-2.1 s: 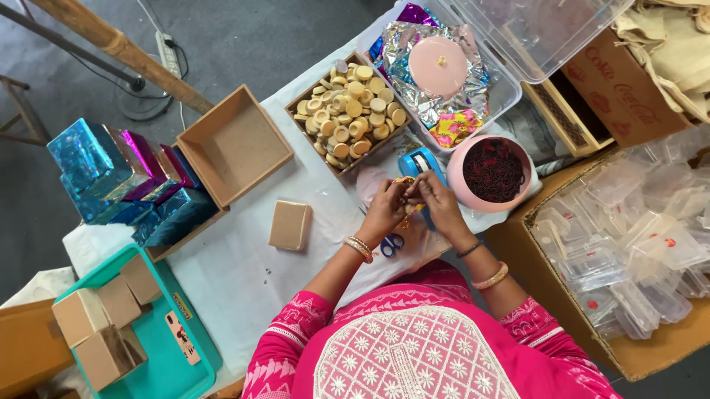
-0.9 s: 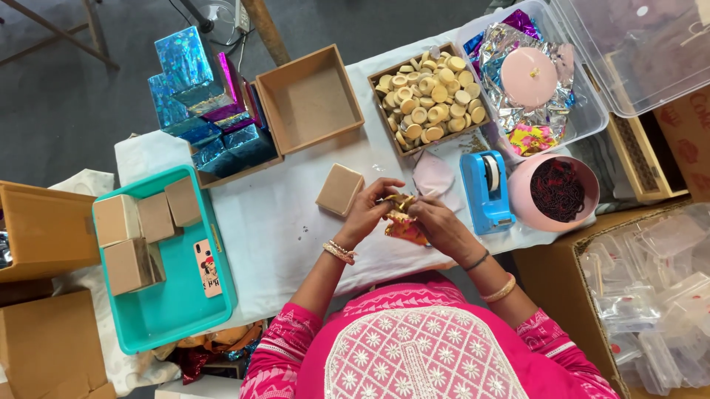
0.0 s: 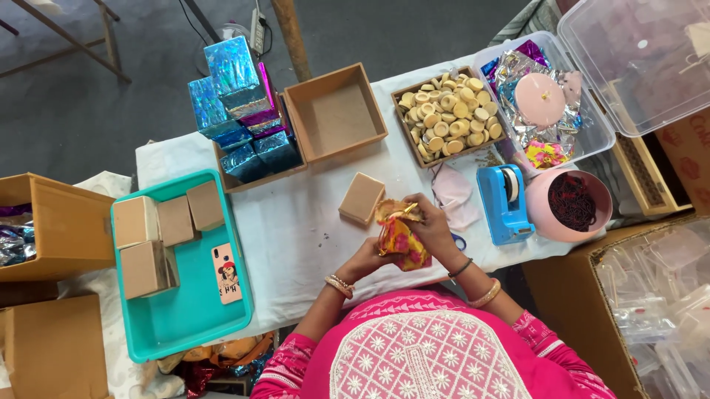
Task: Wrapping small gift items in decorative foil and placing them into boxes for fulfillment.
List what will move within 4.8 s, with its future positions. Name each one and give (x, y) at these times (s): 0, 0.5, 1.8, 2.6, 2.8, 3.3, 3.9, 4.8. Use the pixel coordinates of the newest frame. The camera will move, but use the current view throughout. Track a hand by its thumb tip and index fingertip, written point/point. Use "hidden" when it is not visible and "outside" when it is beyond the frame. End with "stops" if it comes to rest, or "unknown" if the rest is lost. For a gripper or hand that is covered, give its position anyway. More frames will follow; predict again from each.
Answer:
yellow and pink patterned pouch: (402, 237) (397, 244) (413, 248) (383, 224) (375, 203) (368, 213) stops
left hand: (401, 258)/(405, 248) (394, 262)/(395, 252) (373, 217)/(357, 186) (348, 207)/(338, 216) (359, 217)/(356, 212) (367, 217)/(356, 207) (365, 216)/(362, 209) (366, 217)/(368, 210)
right hand: (401, 219)/(406, 205) (406, 236)/(402, 225) (419, 241)/(412, 226) (390, 214)/(386, 202) (384, 197)/(383, 184) (375, 210)/(369, 205) (369, 205)/(368, 197) (373, 204)/(366, 196)

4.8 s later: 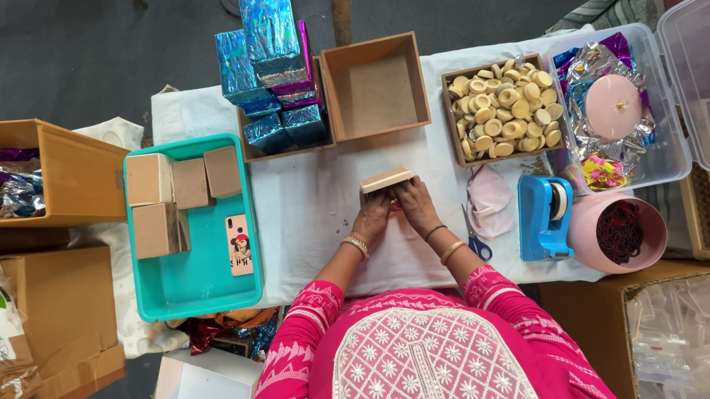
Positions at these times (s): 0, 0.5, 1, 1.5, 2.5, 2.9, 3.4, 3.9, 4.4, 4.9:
left hand: (387, 206)/(390, 199) (382, 204)/(386, 196) (377, 211)/(377, 194) (390, 209)/(390, 197) (379, 207)/(386, 194) (388, 203)/(385, 177) (392, 213)/(389, 176) (379, 206)/(391, 177) (373, 227)/(357, 199) (365, 234)/(354, 208)
right hand: (398, 194)/(392, 185) (399, 202)/(393, 191) (398, 194)/(391, 177) (398, 200)/(392, 189) (398, 199)/(389, 194) (399, 198)/(391, 191) (423, 206)/(418, 199) (410, 198)/(416, 191) (418, 231)/(421, 206) (416, 234)/(418, 213)

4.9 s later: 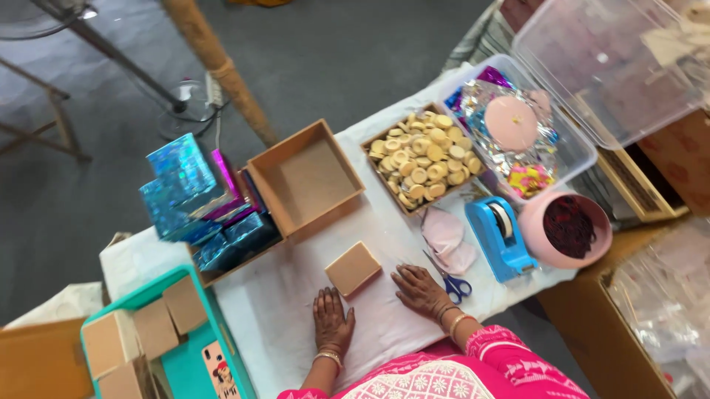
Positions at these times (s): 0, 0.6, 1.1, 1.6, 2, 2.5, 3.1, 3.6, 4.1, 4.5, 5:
round pink lid with gold knob: (511, 123) (511, 123) (511, 123) (511, 123) (511, 123) (524, 122) (527, 128) (526, 128) (537, 123) (540, 122) (535, 126)
magenta and silver foil sheet: hidden hidden hidden hidden hidden (488, 151) (484, 142) (492, 123) (490, 134) (485, 140) (486, 142)
left hand: (352, 309)/(333, 287) (352, 311)/(334, 290) (351, 317)/(332, 297) (357, 312)/(339, 294) (358, 328)/(356, 322) (450, 201)/(452, 191) (470, 139)/(461, 121) (484, 151)/(490, 140) (473, 129)/(467, 134) (471, 145)/(464, 142) (471, 147)/(467, 142)
right hand: (399, 292)/(394, 272) (400, 296)/(395, 276) (400, 300)/(394, 280) (425, 282)/(419, 276) (503, 171)/(501, 169) (506, 145)/(519, 122) (516, 144)/(520, 135) (514, 142)/(520, 134) (525, 137)/(527, 133) stops

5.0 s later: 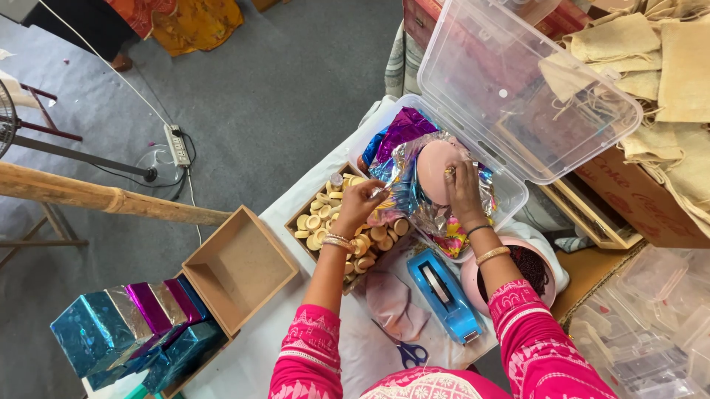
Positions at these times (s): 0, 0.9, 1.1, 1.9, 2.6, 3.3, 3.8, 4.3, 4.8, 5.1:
round pink lid with gold knob: (442, 171) (441, 167) (450, 169) (447, 159) (450, 160) (441, 164) (438, 161) (444, 162) (442, 159) (456, 168)
magenta and silver foil sheet: (404, 186) (407, 198) (406, 196) (379, 215) (374, 222) (369, 200) (356, 223) (358, 244) (369, 212) (377, 209)
blue foil sheet: (408, 188) (408, 188) (408, 188) (428, 203) (428, 200) (431, 207) (424, 199) (424, 199) (429, 194) (429, 189)
left hand: (388, 194)/(384, 188) (402, 192)/(400, 196) (395, 190)/(391, 196) (339, 221)/(335, 223) (398, 195)/(381, 185) (413, 195)/(417, 190) (395, 215)/(410, 194) (364, 225)/(367, 226) (416, 195)/(416, 178) (422, 193)/(420, 170)
right hand: (447, 173)/(449, 166) (411, 189)/(432, 162) (426, 197)/(435, 163) (434, 185)/(441, 158) (438, 188)/(443, 159) (442, 196)/(429, 167) (437, 192)/(423, 164) (441, 192)/(426, 163) (435, 186)/(435, 155) (463, 162)/(456, 157)

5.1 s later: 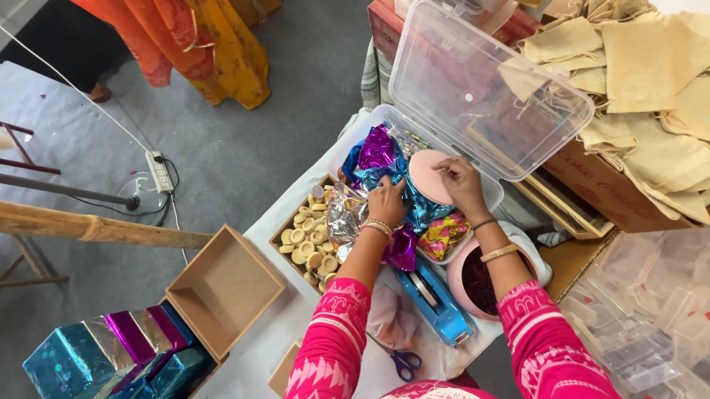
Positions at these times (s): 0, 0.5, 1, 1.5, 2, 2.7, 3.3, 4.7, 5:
round pink lid with gold knob: (435, 176) (416, 186) (420, 191) (403, 199) stops
magenta and silver foil sheet: (364, 222) (382, 225) (365, 253) (365, 324) (321, 385) (320, 386) (322, 389) (310, 369) (308, 366)
blue foil sheet: (413, 199) (381, 177) (431, 222) stops
left hand: (407, 203)/(403, 181) (389, 197)/(383, 172) (341, 232)/(341, 223) (340, 313)/(333, 299) (301, 385)/(302, 378) (276, 391)/(279, 397) (285, 372)/(279, 373) (286, 379)/(278, 382) (296, 393)/(280, 392)
right hand: (443, 171)/(435, 166) (416, 193)/(408, 189) (415, 191)/(414, 184) (372, 313)/(369, 285) (335, 358)/(337, 321) (323, 315)/(323, 312) (327, 348)/(326, 315) (275, 322)/(280, 315) (274, 313)/(284, 305)

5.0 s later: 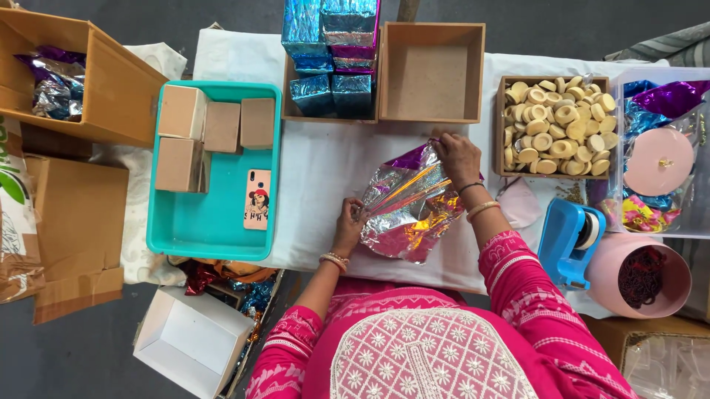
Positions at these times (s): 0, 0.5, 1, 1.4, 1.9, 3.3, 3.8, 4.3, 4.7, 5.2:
small brown box with lid: hidden hidden hidden hidden hidden (428, 184) (442, 211) (478, 208) (424, 179) (424, 189)
magenta and silver foil sheet: (408, 205) (409, 201) (415, 206) (415, 211) (414, 200) (393, 210) (394, 208) (410, 212) (412, 209) (409, 204)
left hand: (370, 214)/(360, 202) (354, 217)/(353, 210) (419, 211)/(426, 172) (417, 204)/(413, 171) (415, 192)/(432, 178) (405, 209)/(406, 184) (411, 206)/(410, 184) (431, 214)/(435, 179) (396, 179)/(405, 151) (384, 192)/(381, 168)
right hand: (433, 143)/(444, 145) (437, 138)/(448, 142) (444, 167)/(454, 143) (479, 162)/(483, 160) (423, 248)/(427, 241) (422, 193)/(440, 168) (438, 209)/(448, 196) (485, 226)/(483, 202) (436, 197)/(438, 175) (423, 210)/(438, 176)

